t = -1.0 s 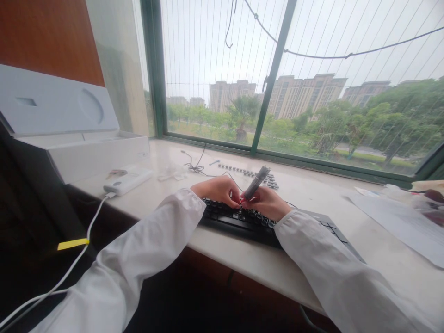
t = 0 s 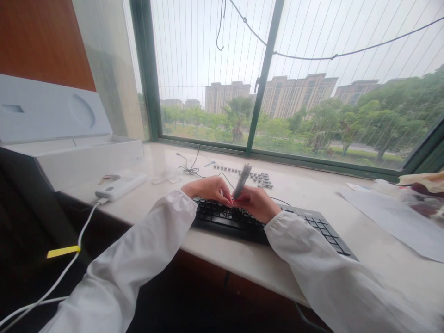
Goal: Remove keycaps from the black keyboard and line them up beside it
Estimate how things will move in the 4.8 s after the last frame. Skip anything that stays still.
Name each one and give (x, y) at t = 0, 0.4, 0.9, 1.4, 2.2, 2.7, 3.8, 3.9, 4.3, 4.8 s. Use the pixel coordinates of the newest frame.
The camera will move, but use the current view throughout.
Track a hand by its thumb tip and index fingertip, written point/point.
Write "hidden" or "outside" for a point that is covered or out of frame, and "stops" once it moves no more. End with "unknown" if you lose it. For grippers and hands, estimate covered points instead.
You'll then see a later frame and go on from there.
gray keycap puller with brush end: (241, 182) (237, 181) (234, 180) (243, 183) (243, 183) (243, 184) (227, 179) (228, 178) (227, 178) (225, 181)
left hand: (231, 207)/(230, 204) (230, 207)/(229, 204) (229, 208)/(228, 203) (231, 208)/(233, 205) (231, 208)/(231, 204) (230, 208)/(231, 204) (233, 189)/(232, 183) (233, 188)/(233, 182) (233, 188)/(232, 182) (232, 203)/(233, 197)
right hand: (231, 206)/(235, 200) (230, 204)/(232, 200) (230, 197)/(231, 198) (231, 195)/(230, 193) (232, 195)/(231, 195) (232, 195)/(231, 194) (230, 201)/(229, 200) (230, 201)/(229, 200) (235, 203)/(232, 202) (235, 202)/(233, 205)

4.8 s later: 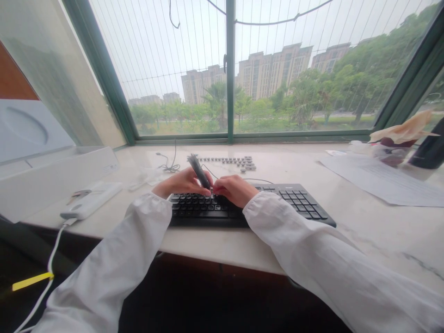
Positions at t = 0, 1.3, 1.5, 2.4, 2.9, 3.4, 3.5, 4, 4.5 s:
gray keycap puller with brush end: (200, 173) (198, 174) (198, 173) (198, 174) (198, 174) (201, 171) (202, 171) (209, 173) (211, 171)
left hand: (210, 194)/(212, 187) (211, 194)/(211, 190) (211, 194)/(211, 191) (211, 194)/(211, 191) (212, 194)/(211, 191) (211, 181)/(207, 181) (210, 180)/(207, 179) (207, 198)/(212, 190) (211, 199)/(213, 194)
right hand: (216, 192)/(214, 195) (218, 192)/(216, 197) (218, 191)/(216, 197) (217, 191)/(216, 196) (215, 195)/(214, 197) (204, 196)/(211, 189) (202, 193)/(209, 187) (203, 185)/(208, 181) (204, 185)/(211, 183)

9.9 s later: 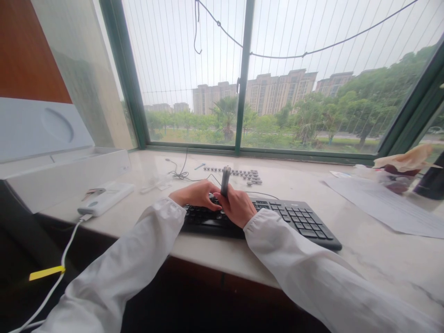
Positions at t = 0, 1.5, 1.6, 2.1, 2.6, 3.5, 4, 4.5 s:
gray keycap puller with brush end: (225, 183) (234, 178) (231, 179) (242, 175) (266, 164) (255, 166) (256, 165) (252, 167)
left hand: (218, 207)/(217, 204) (220, 195)/(223, 190) (220, 195)/(223, 190) (222, 191)/(223, 186) (218, 186)/(218, 183) (217, 178)/(214, 178) (225, 172)/(223, 172) (225, 172)/(224, 172)
right hand: (217, 194)/(223, 194) (225, 187)/(230, 197) (224, 188)/(230, 198) (231, 183)/(231, 196) (253, 168)/(248, 173) (255, 171)/(255, 175) stops

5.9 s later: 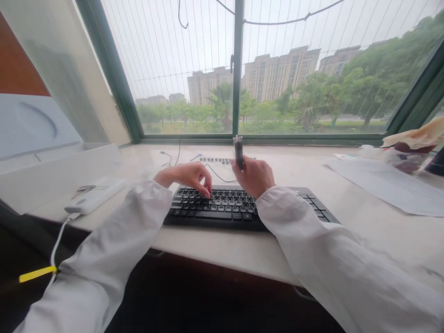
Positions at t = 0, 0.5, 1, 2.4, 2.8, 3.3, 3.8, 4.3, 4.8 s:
gray keycap puller with brush end: (239, 154) (232, 167) (228, 169) (224, 169) (219, 168) (215, 169) (217, 168) (222, 167) (225, 168)
right hand: (233, 161)/(237, 167) (218, 174)/(223, 190) (216, 179)/(222, 194) (213, 179)/(218, 194) (210, 180)/(214, 188) (207, 183)/(210, 184) (210, 181)/(213, 184) (212, 179)/(216, 186) (213, 178)/(218, 190)

